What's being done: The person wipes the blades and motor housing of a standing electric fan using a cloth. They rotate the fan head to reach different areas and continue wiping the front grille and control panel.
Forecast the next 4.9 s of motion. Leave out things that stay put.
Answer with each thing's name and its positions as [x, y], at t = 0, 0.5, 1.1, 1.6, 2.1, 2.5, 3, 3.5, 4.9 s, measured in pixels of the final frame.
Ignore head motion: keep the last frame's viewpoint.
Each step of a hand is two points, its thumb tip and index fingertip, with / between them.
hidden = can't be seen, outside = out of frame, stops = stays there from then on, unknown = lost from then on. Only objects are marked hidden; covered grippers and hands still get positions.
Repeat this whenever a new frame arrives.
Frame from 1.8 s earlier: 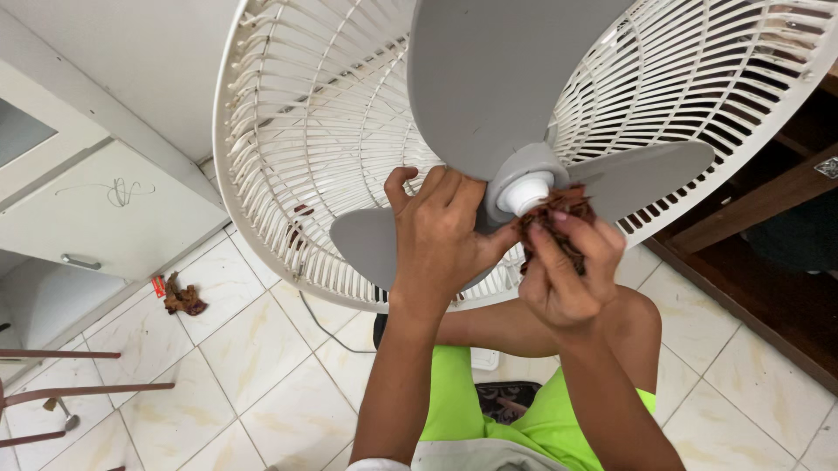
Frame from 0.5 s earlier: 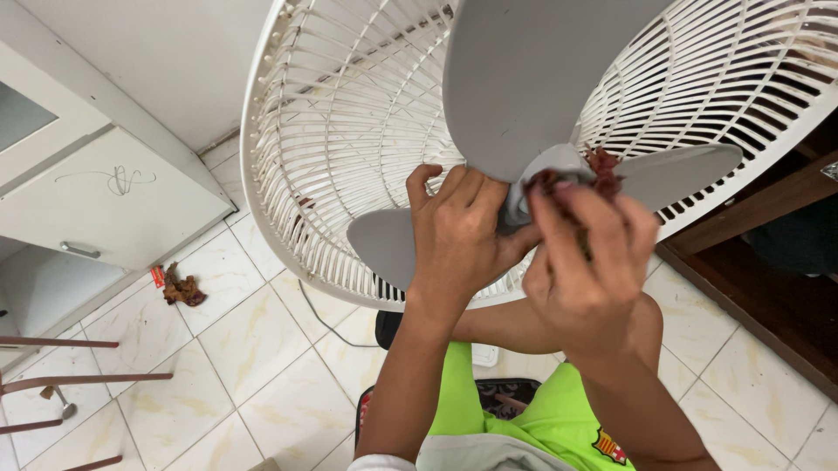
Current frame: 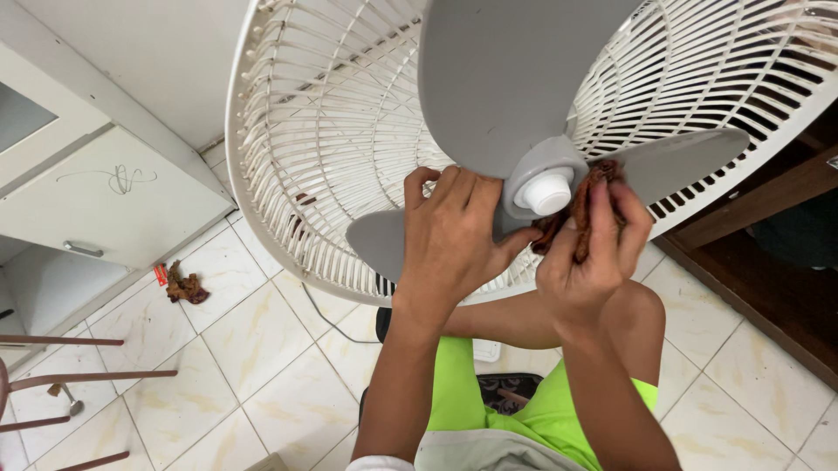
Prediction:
white standing fan with gray blades: [521, 150] [527, 150] [531, 149] [534, 148] [532, 147] [536, 145] [540, 143] [546, 143] [517, 126]
ragged reddish-brown cloth: [579, 209] [582, 234] [564, 237] [559, 227] [555, 224] [574, 236] [492, 239] [516, 225] [493, 179]
left hand: [540, 235]/[501, 179] [513, 234]/[503, 173] [515, 231]/[503, 174] [525, 208]/[510, 187] [525, 202]/[510, 191] [533, 210]/[517, 186] [520, 223]/[518, 184] [541, 216]/[519, 181] [503, 217]/[482, 159]
right hand: [580, 219]/[596, 181] [559, 244]/[559, 210] [558, 248]/[559, 218] [529, 252]/[519, 228] [516, 244]/[515, 230] [575, 239]/[583, 207] [515, 289]/[485, 238] [531, 283]/[508, 229] [520, 218]/[490, 174]

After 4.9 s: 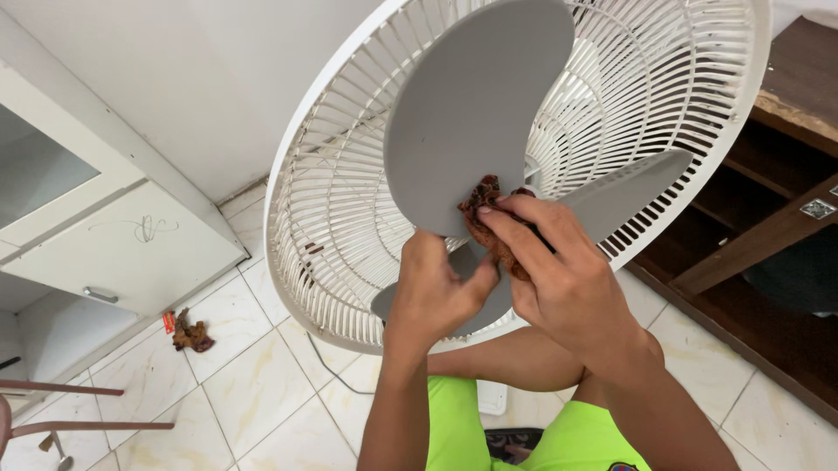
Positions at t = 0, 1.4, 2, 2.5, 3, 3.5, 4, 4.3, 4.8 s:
white standing fan with gray blades: [511, 170] [524, 160] [531, 156] [531, 174] [521, 181] [517, 179] [511, 177] stops
ragged reddish-brown cloth: [490, 216] [515, 169] [511, 171] [554, 191] [570, 156] [544, 162] [536, 172] [535, 143] [523, 153]
left hand: [499, 250]/[480, 198] [410, 229]/[439, 177] [539, 260]/[508, 209] [530, 253]/[508, 205] [519, 251]/[512, 161] [513, 248]/[505, 185] [504, 247]/[501, 189] [504, 249]/[498, 201] [502, 249]/[501, 198]
right hand: [515, 251]/[487, 212] [542, 223]/[502, 180] [530, 229]/[495, 184] [566, 220]/[536, 191] [573, 179]/[559, 150] [565, 221]/[529, 189] [561, 225]/[527, 198] [538, 180]/[523, 162] [544, 220]/[508, 192]

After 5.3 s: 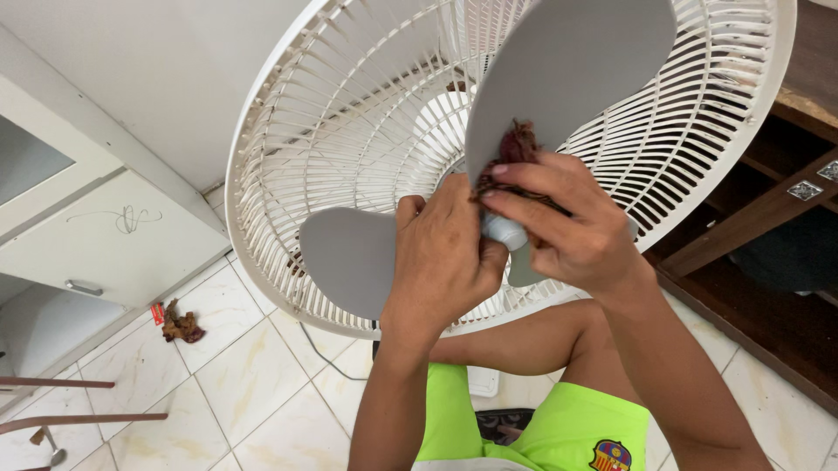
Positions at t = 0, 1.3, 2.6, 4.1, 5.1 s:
ragged reddish-brown cloth: [513, 157] [530, 152] [527, 88] [495, 87] [591, 84]
left hand: [488, 242]/[482, 191] [490, 240]/[483, 185] [483, 240]/[480, 192] [395, 142]/[497, 106] [408, 135]/[519, 133]
right hand: [520, 210]/[488, 193] [548, 206]/[514, 180] [539, 175]/[506, 130] [511, 173]/[468, 132] [599, 140]/[572, 90]

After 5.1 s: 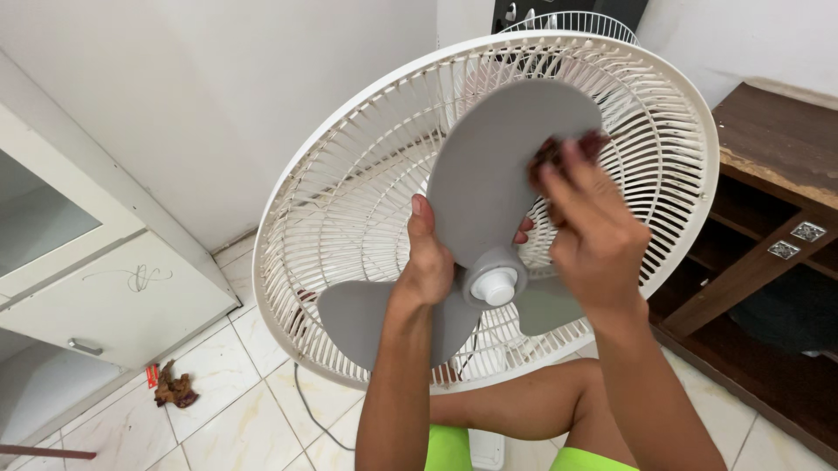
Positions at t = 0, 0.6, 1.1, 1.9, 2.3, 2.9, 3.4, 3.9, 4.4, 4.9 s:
white standing fan with gray blades: [484, 222] [480, 221] [482, 218] [494, 210] [498, 225] [499, 235] [506, 221] [507, 219] [486, 230] [507, 240]
ragged reddish-brown cloth: [560, 157] [515, 224] [536, 308] [554, 311] [544, 316] [463, 304] [476, 248] [496, 261] [473, 359] [495, 376]
left hand: [409, 197]/[504, 194] [399, 202]/[473, 182] [368, 214]/[455, 175] [469, 246]/[473, 242] [491, 301]/[486, 282] [423, 325]/[451, 305] [435, 336]/[457, 321] [439, 334]/[456, 313] [353, 385]/[345, 363] [426, 368]/[383, 304]
right hand: [571, 202]/[544, 162] [534, 269]/[502, 239] [549, 333]/[540, 315] [565, 305]/[560, 286] [550, 315]/[545, 289] [470, 333]/[460, 308] [492, 257]/[482, 234] [516, 260]/[510, 243] [464, 348]/[458, 341] [469, 319]/[473, 304]

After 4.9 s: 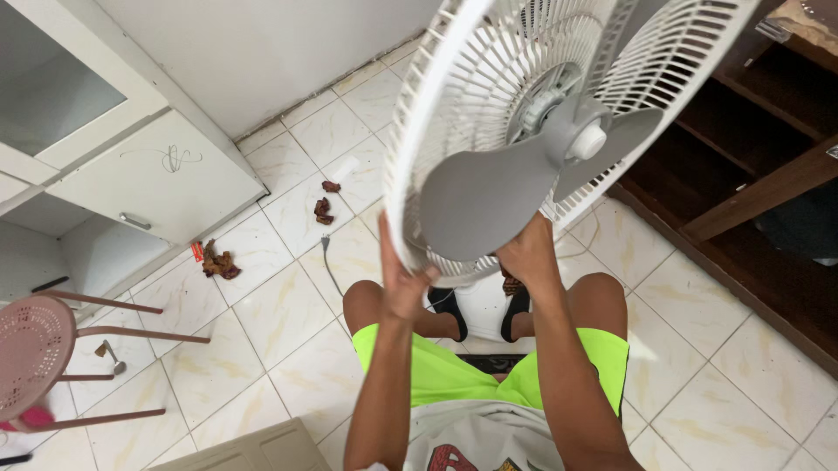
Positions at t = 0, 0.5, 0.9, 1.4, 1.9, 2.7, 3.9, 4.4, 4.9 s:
white standing fan with gray blades: [543, 131] [532, 129] [551, 123] [574, 141] [584, 147] [505, 106] [459, 108] [437, 128] [449, 116]
ragged reddish-brown cloth: [512, 281] [581, 304] [557, 302] [641, 294] hidden hidden [530, 226] [570, 237] [604, 127]
left hand: [441, 269]/[399, 203] [522, 346]/[456, 251] [444, 259]/[418, 197] [419, 150]/[463, 117] [473, 203]/[493, 177] [494, 206]/[466, 186] [496, 193]/[480, 169] [485, 217]/[484, 180] [504, 188]/[490, 154]
right hand: [489, 223]/[495, 208] [564, 276]/[564, 256] [504, 268]/[507, 234] [591, 277]/[590, 254] [610, 301]/[612, 279] [766, 56]/[728, 68] [477, 210]/[572, 160] [539, 213]/[590, 175] [591, 136]/[637, 121]

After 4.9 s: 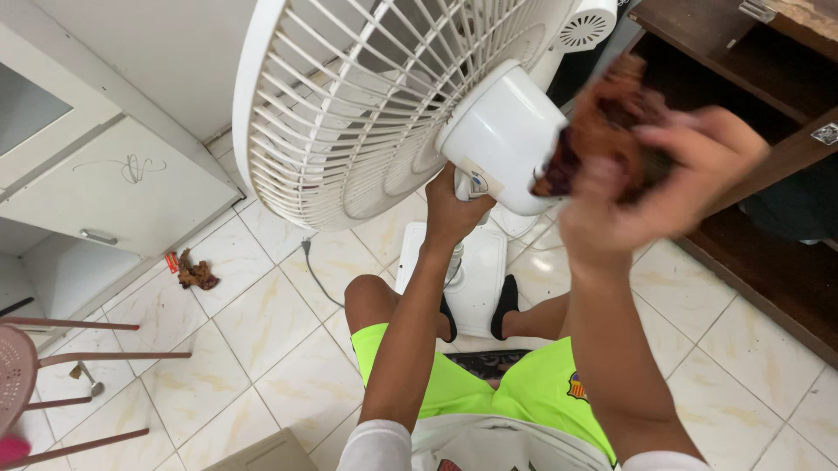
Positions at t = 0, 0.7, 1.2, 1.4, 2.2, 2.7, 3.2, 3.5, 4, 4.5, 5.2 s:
white standing fan with gray blades: [432, 118] [427, 123] [428, 122] [427, 123] [418, 124] [420, 125] [413, 125] [421, 128] [425, 130] stops
ragged reddish-brown cloth: [609, 137] [514, 114] [455, 144] [477, 128] [512, 87] [480, 196] [493, 155] [494, 140] [456, 179] [457, 167] [460, 171]
left hand: [495, 192]/[479, 156] [500, 181]/[481, 142] [494, 170]/[483, 143] [491, 174]/[482, 145] [499, 189]/[459, 155] [482, 190]/[464, 161] [486, 189]/[473, 164] [494, 191]/[458, 162] [482, 185]/[466, 160] [486, 188]/[473, 167] [490, 193]/[477, 166]
right hand: [595, 150]/[647, 129] [484, 163]/[480, 135] [468, 187]/[464, 162] [464, 168]/[465, 150] [500, 140]/[494, 109] [481, 217]/[474, 206] [465, 197]/[455, 176] [489, 187]/[481, 164] [467, 213]/[457, 194] [454, 208]/[448, 184] [458, 206]/[447, 182]

